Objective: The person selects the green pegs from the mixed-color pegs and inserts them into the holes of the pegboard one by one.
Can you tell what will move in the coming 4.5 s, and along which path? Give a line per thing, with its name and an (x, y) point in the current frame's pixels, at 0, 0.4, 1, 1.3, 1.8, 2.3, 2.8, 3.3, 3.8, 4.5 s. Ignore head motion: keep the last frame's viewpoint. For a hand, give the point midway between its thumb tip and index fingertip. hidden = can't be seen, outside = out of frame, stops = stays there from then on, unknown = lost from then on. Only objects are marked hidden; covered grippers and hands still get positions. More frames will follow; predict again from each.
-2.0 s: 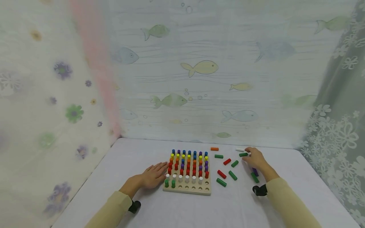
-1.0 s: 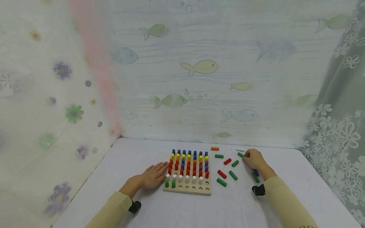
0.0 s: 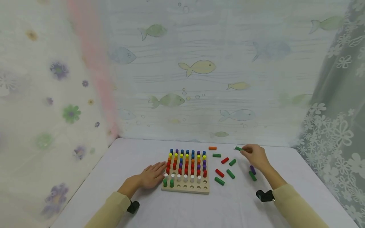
green cylindrical peg: (239, 149) (237, 152) (232, 157) (229, 160) (223, 164) (217, 168) (207, 173) (200, 176) (192, 179) (185, 183)
right hand: (239, 151) (236, 152) (231, 157) (228, 160) (221, 164) (216, 168) (205, 172) (198, 176) (190, 179) (182, 182)

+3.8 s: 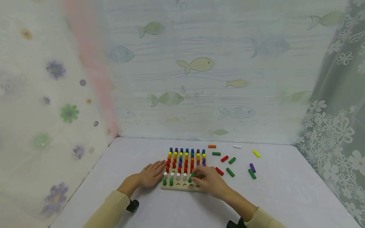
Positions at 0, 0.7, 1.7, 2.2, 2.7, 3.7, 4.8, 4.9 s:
green cylindrical peg: (192, 177) (185, 181) (181, 182) stops
right hand: (189, 178) (182, 181) (178, 181) (176, 181) (175, 180) (174, 183) (188, 179) (192, 178)

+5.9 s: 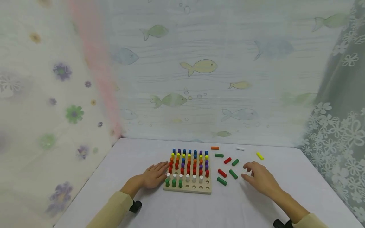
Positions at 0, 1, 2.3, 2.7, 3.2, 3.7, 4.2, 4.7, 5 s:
green cylindrical peg: (255, 176) (255, 174) (249, 173) (237, 173) (230, 173) (222, 175) (216, 177) (209, 180) (205, 182)
right hand: (240, 173) (254, 178) (249, 177) (238, 174) (228, 173) (220, 174) (213, 177) (206, 180) (202, 182)

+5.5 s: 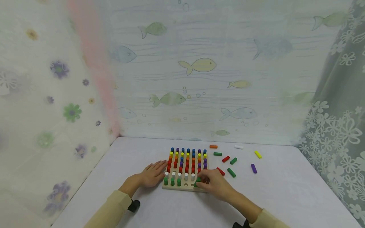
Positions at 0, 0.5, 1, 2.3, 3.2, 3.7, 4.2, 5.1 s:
green cylindrical peg: (197, 182) (192, 183) (190, 183) (187, 183) stops
right hand: (194, 182) (189, 183) (187, 183) (184, 184) (183, 185) (186, 187) (200, 182) (232, 163)

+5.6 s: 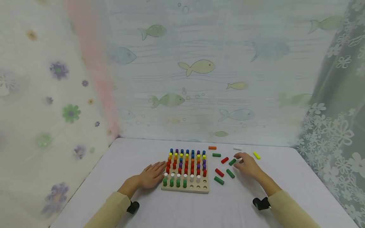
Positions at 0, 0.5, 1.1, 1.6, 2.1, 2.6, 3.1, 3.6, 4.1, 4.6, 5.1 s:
green cylindrical peg: (232, 161) (232, 162) (232, 165) (234, 165) (235, 165) (230, 168) (225, 170) (218, 176) (212, 178) (205, 181) (199, 186)
right hand: (232, 161) (231, 162) (232, 166) (233, 166) (232, 165) (228, 168) (223, 171) (216, 175) (210, 177) (202, 180) (197, 185)

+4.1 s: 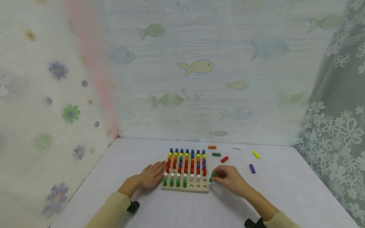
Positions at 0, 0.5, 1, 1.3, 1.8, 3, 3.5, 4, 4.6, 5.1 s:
green cylindrical peg: (212, 177) (205, 181) (199, 185) (197, 185) (195, 186) stops
right hand: (210, 177) (202, 179) (197, 184) (194, 185) (191, 186) (190, 188) (192, 187) (204, 183) (221, 175) (228, 173)

